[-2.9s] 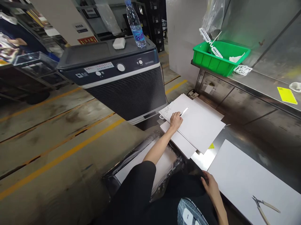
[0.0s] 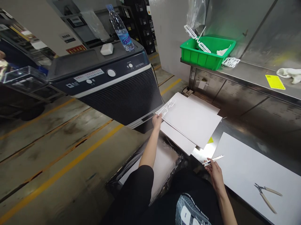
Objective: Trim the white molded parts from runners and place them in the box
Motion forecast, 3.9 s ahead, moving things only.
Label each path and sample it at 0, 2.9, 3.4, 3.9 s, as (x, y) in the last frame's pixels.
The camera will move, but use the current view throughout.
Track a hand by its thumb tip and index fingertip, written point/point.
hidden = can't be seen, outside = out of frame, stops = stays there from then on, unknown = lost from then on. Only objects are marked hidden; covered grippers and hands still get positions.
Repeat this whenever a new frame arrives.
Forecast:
slim metal trimming knife: (213, 160) outside stops
right hand: (211, 159)/(207, 159) outside outside outside

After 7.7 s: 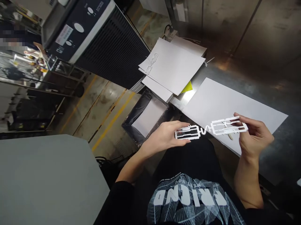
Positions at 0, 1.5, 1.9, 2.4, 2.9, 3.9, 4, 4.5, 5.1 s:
flush cutters with cream handles: (229, 133) (211, 108) (211, 109) (211, 110) (215, 114) (220, 106) (229, 101) (224, 102) (214, 110)
white molded plastic frame: (214, 128) (215, 90) (216, 91) (214, 93) (215, 103) (213, 107) (206, 109) (195, 103) (200, 103)
small white plastic runner: hidden hidden hidden hidden hidden hidden hidden (208, 83) (217, 85)
left hand: (188, 140)/(189, 124) (190, 105)/(194, 90) (190, 107)/(195, 90) (192, 109)/(195, 96) (200, 113)/(200, 105) (201, 114)/(200, 102) (206, 118)/(205, 101) (201, 107)/(195, 95) (199, 107)/(201, 96)
right hand: (233, 122)/(240, 114) (204, 108)/(200, 105) (204, 110)/(201, 105) (204, 109)/(201, 108) (210, 113)/(208, 115) (211, 109)/(214, 108) (216, 106)/(219, 105) (221, 104)/(216, 104) (208, 110)/(205, 108)

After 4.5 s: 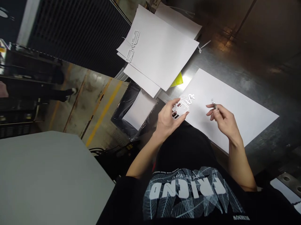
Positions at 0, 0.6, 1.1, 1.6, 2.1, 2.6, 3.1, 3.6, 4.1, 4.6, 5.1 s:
flush cutters with cream handles: (214, 106) (202, 117) (204, 117) (204, 117) (204, 114) (206, 121) (205, 132) stops
white molded plastic frame: (181, 108) (185, 111) (187, 111) (188, 110) (188, 110) (187, 114) (183, 122) stops
small white plastic runner: (190, 97) (198, 104) (200, 106) (201, 105) (216, 95) stops
left hand: (187, 113)/(181, 99) (185, 114)/(187, 103) (188, 114)/(190, 104) (190, 115)/(191, 104) (192, 115)/(190, 103) (191, 118)/(188, 106) (187, 121)/(181, 116) (186, 121)/(181, 118) stops
right hand: (210, 110)/(206, 107) (195, 118)/(194, 112) (196, 118)/(195, 112) (197, 117)/(196, 113) (195, 115)/(194, 110) (196, 120)/(196, 112) (198, 132)/(197, 119) (199, 132)/(195, 122) (197, 132)/(193, 120) stops

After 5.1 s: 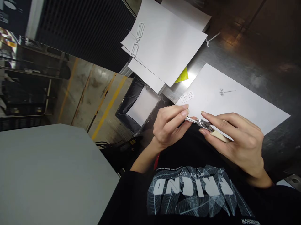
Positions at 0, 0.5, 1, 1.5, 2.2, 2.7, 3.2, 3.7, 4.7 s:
flush cutters with cream handles: (212, 130) (211, 128) (211, 128) (220, 118) (211, 122) (204, 130) (207, 133) (207, 136) (205, 138)
white molded plastic frame: (190, 119) (189, 118) (189, 118) (186, 119) (186, 119) (177, 126) (183, 134) (181, 137) (181, 137)
left hand: (192, 116)/(190, 114) (192, 117)/(190, 112) (193, 117)/(190, 112) (196, 121)/(192, 104) (194, 123)/(190, 107) (191, 127)/(188, 119) (192, 140)/(197, 128) (193, 144)/(198, 134) (193, 145)/(197, 138)
right hand: (205, 129)/(200, 114) (204, 128)/(199, 114) (204, 128)/(199, 115) (202, 123)/(199, 107) (197, 121)/(193, 111) (196, 132)/(194, 117) (202, 136)/(194, 121) (201, 141)/(192, 124) (200, 143)/(189, 126)

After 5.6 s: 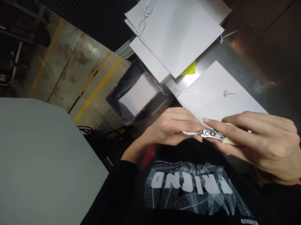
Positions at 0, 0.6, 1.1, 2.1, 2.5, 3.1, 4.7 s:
flush cutters with cream handles: (218, 136) (231, 114) (219, 112) (228, 97) (229, 100) (214, 123) hidden
white molded plastic frame: (191, 133) (190, 118) (190, 119) (165, 113) (182, 94) (187, 93) (192, 93)
left hand: (204, 142)/(209, 137) (205, 117)/(201, 119) (206, 113)/(200, 118) (174, 117)/(162, 110) (187, 98)/(182, 90) (189, 99)/(190, 89) unknown
right hand: (211, 141)/(206, 122) (211, 122)/(205, 105) (201, 117)/(195, 109) (219, 100)/(225, 97) (226, 103)/(227, 100) (207, 121)/(212, 121) outside

